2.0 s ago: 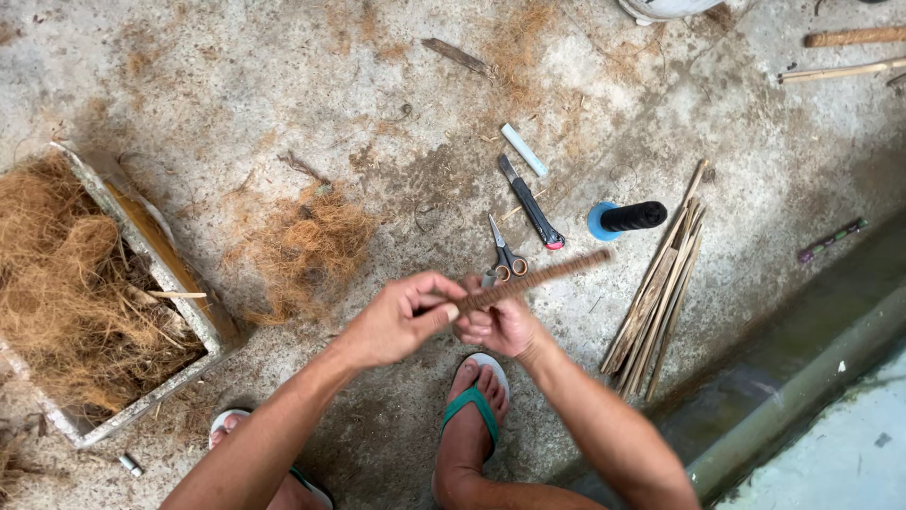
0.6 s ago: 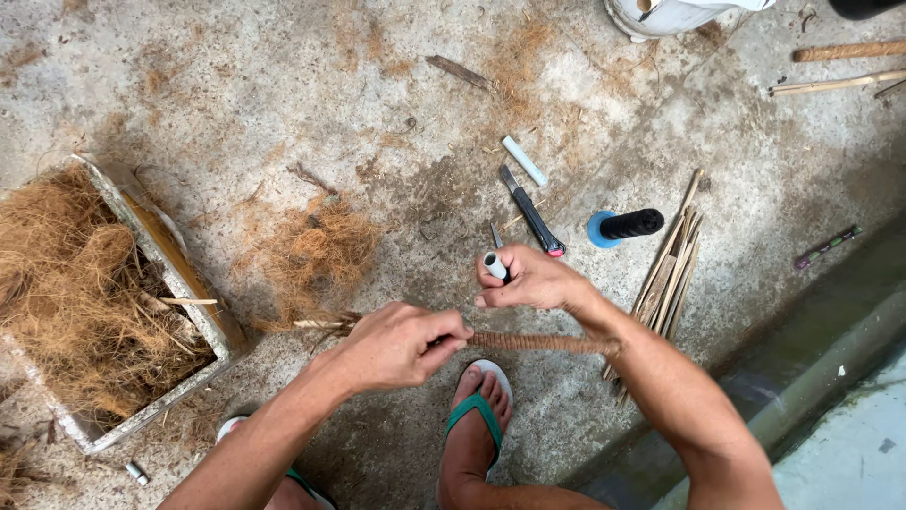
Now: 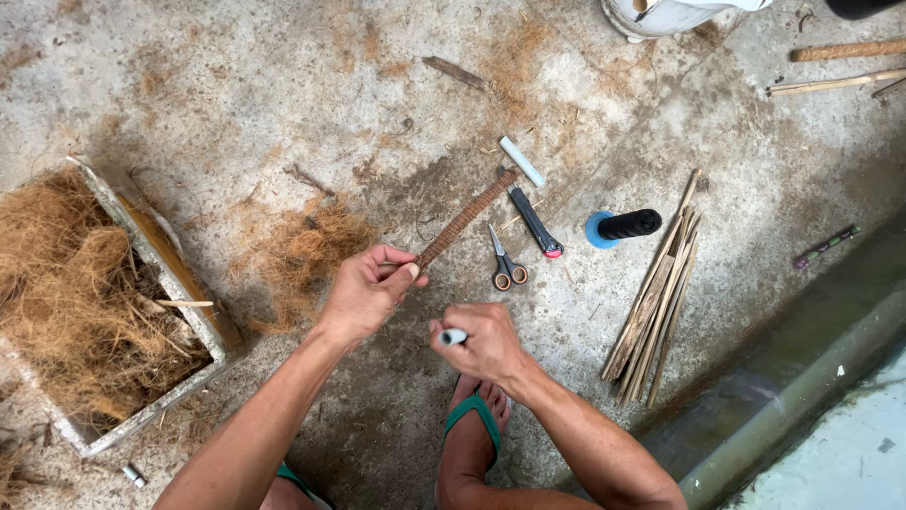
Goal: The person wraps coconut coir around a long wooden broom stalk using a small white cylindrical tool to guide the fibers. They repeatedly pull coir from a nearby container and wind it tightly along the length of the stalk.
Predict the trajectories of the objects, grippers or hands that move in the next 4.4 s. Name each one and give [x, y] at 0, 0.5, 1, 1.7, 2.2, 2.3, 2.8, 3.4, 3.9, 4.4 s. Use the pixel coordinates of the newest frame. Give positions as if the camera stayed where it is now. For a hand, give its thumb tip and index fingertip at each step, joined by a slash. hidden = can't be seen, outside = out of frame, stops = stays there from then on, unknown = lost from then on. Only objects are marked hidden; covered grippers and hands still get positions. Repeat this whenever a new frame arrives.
coir-wrapped wooden stalk: [430, 254] [432, 312] [489, 311] [482, 271] [483, 273] [483, 271] [468, 258] [455, 247] [463, 305] [487, 292]
small white tube: [453, 337] [439, 352] [490, 281] [511, 291] [510, 299] [506, 299] [499, 313] [459, 345] [483, 298] [498, 272]
left hand: [412, 272]/[417, 264] [423, 319]/[429, 318] [451, 325]/[442, 330] [448, 298]/[444, 282] [456, 310]/[458, 331] [453, 302]/[467, 302] [441, 285]/[441, 251] [428, 272]/[435, 271] [428, 311]/[451, 314] [444, 311]/[460, 289]
right hand: [432, 323]/[453, 342] [449, 325]/[455, 338] [471, 304]/[490, 309] [469, 295]/[460, 283] [465, 298]/[460, 289] [466, 294]/[458, 283] [472, 300]/[483, 318] [450, 331]/[466, 330] [471, 307]/[486, 296] [478, 286]/[488, 294]

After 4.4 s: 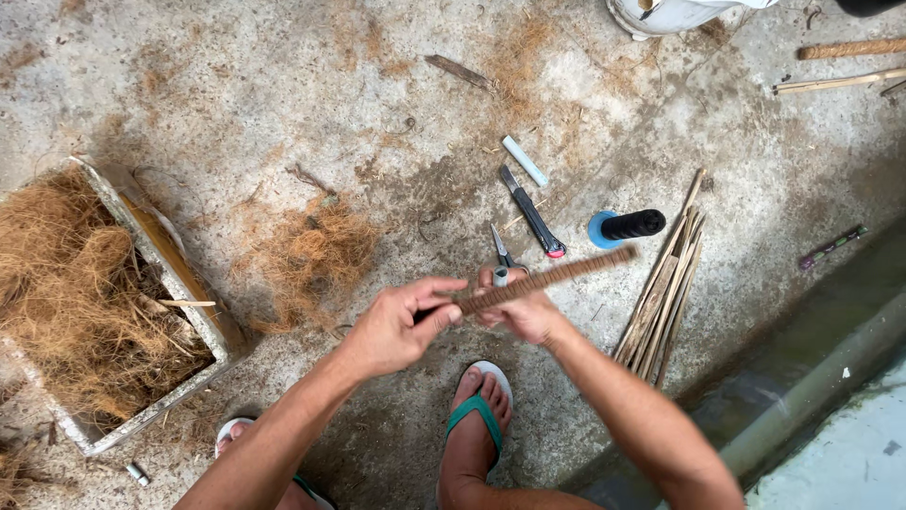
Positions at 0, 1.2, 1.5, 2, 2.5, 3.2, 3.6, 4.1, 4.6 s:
coir-wrapped wooden stalk: [488, 299] [467, 349] [491, 307] [457, 265] [449, 284] [486, 372] [479, 270] [479, 259] [483, 266]
small white tube: [500, 279] [481, 305] [505, 281] [481, 319] [440, 353] [482, 314] [494, 297] [503, 286] [505, 288]
left hand: [445, 318]/[461, 296] [441, 355]/[444, 356] [455, 322]/[454, 329] [442, 291]/[440, 288] [434, 297]/[440, 291] [457, 376]/[458, 374] [447, 304]/[451, 291] [448, 287]/[451, 282] [447, 299]/[462, 306]
right hand: [480, 293]/[490, 302] [471, 330]/[486, 322] [481, 296]/[501, 303] [451, 319]/[468, 330] [447, 355]/[456, 345] [474, 357]/[495, 334] [478, 308]/[476, 283] [468, 282]/[459, 273] [472, 287]/[460, 280]

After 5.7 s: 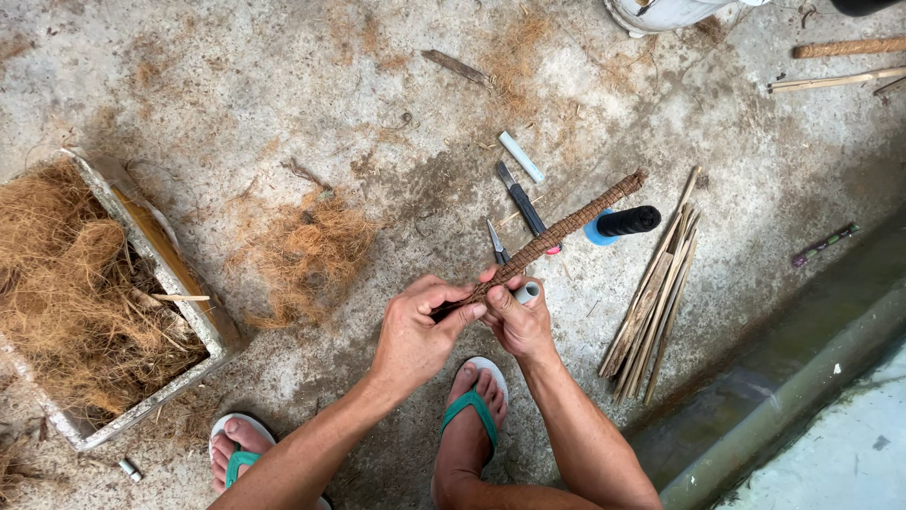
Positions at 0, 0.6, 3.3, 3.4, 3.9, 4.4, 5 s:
coir-wrapped wooden stalk: [510, 269] [507, 258] hidden [595, 292] [353, 304] [395, 300] [460, 287]
small white tube: [527, 293] [525, 286] hidden [606, 351] [398, 357] [427, 349] [486, 336]
dark brown coir strip: hidden hidden [75, 294] [131, 299] [319, 383] [329, 381] [400, 363]
dark coir husk scrap: hidden hidden [8, 261] [104, 270] [277, 359] [181, 380] outside
left hand: [478, 311]/[475, 298] [477, 292]/[466, 289] [71, 283]/[71, 270] [130, 295]/[125, 286] [314, 352]/[311, 345] [189, 325]/[188, 332] outside
right hand: [499, 290]/[506, 284] [490, 277]/[482, 264] unknown

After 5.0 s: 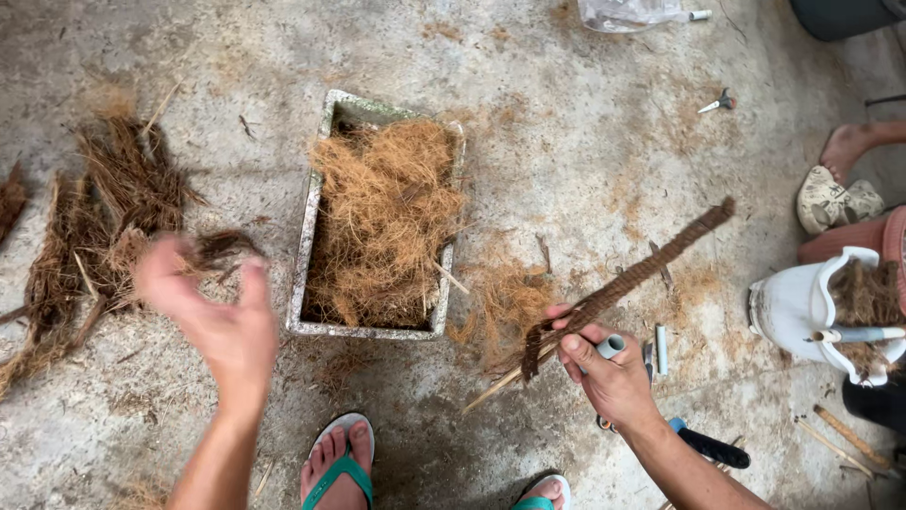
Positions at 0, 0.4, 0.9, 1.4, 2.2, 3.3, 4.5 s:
coir-wrapped wooden stalk: [597, 302] [565, 304] [570, 304] [612, 290] [641, 284] [651, 286] [635, 293]
small white tube: [610, 346] [588, 346] [594, 343] [633, 329] [648, 330] [658, 332] [642, 339]
dark brown coir strip: [534, 350] [513, 374] [497, 335] [496, 286] [557, 328] [571, 323] [558, 325]
left hand: [273, 260]/[232, 239] [531, 362]/[542, 324] [494, 351]/[515, 339] [482, 312]/[480, 336] [533, 345]/[519, 364] [557, 332]/[541, 346] [563, 334]/[551, 318]
right hand: [571, 340]/[564, 330] [545, 345]/[531, 336] [553, 340]/[543, 336] [588, 318]/[573, 302] [614, 309]/[602, 296] [625, 310]/[611, 294] [605, 321]/[593, 307]

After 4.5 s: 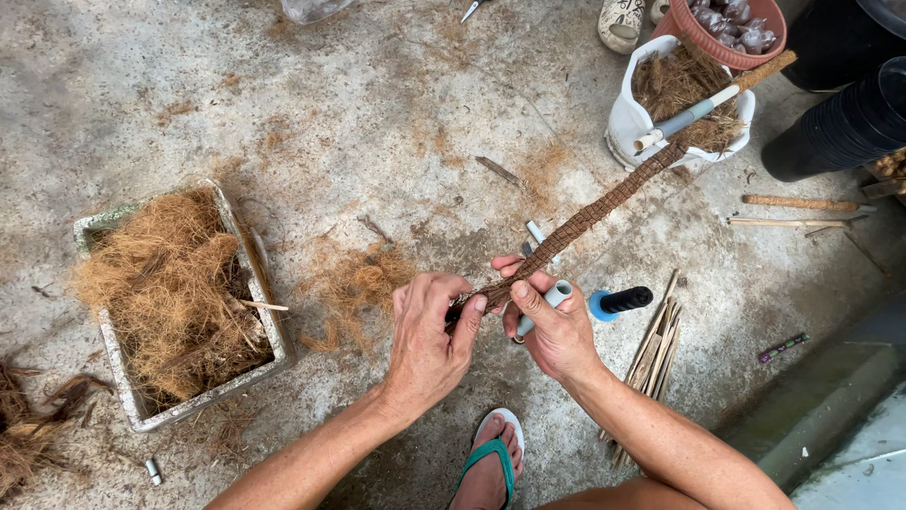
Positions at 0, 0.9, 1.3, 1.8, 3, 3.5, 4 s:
coir-wrapped wooden stalk: [541, 256] [536, 255] [537, 259] [535, 258] [527, 268] [549, 282] [550, 281]
small white tube: [553, 297] [551, 298] [553, 300] [548, 304] [550, 320] [562, 331] [561, 327]
dark brown coir strip: [478, 299] [491, 298] [490, 302] [491, 313] [451, 383] [448, 394] [451, 395]
left hand: [484, 305]/[471, 293] [486, 316]/[484, 300] [487, 320]/[485, 310] [488, 319]/[481, 312] [489, 326]/[481, 320] [491, 341]/[482, 338] [493, 337]/[487, 338]
right hand: [519, 287]/[507, 277] [517, 289]/[503, 280] [520, 290]/[506, 282] [516, 299]/[503, 295] [514, 335]/[498, 307] [513, 345]/[505, 313] [512, 342]/[508, 322]

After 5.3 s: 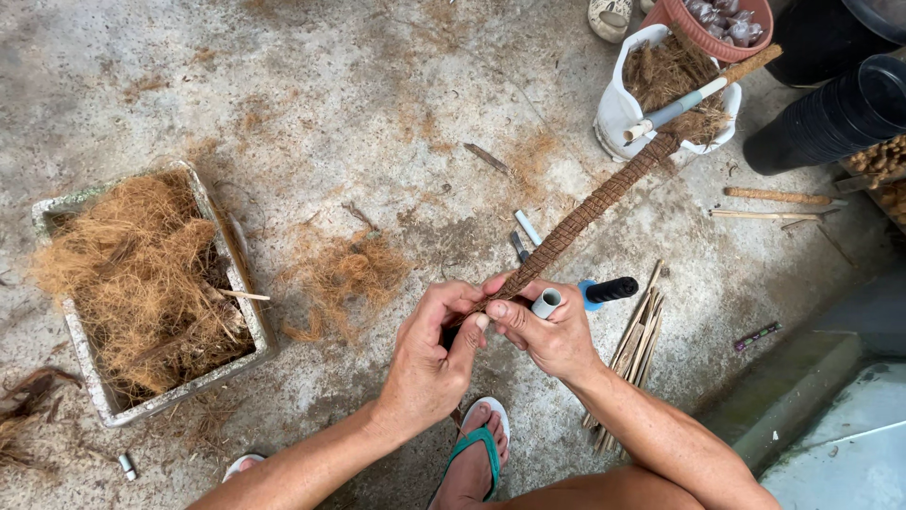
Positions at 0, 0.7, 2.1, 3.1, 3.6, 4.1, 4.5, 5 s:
coir-wrapped wooden stalk: [544, 255] [539, 262] [459, 251] [472, 346] [455, 266] [432, 266] [468, 332] [493, 315]
small white tube: [546, 302] [543, 301] [465, 338] [525, 278] [503, 303] [451, 397] [494, 320] [514, 271]
dark brown coir strip: [452, 333] [453, 338] [419, 289] [370, 314] [407, 298] [415, 311] [422, 321] [431, 335]
left hand: [485, 321]/[484, 300] [480, 326]/[486, 311] [436, 280]/[438, 275] [449, 363]/[447, 361] [431, 296]/[438, 300] [409, 284]/[419, 279] [443, 338]/[444, 341] [456, 332]/[460, 339]
right hand: [496, 307]/[488, 289] [492, 306]/[485, 295] [452, 330]/[484, 334] [497, 300]/[529, 294] [475, 313]/[499, 331] [466, 367]/[479, 371] [484, 318]/[499, 318] [490, 294]/[512, 299]

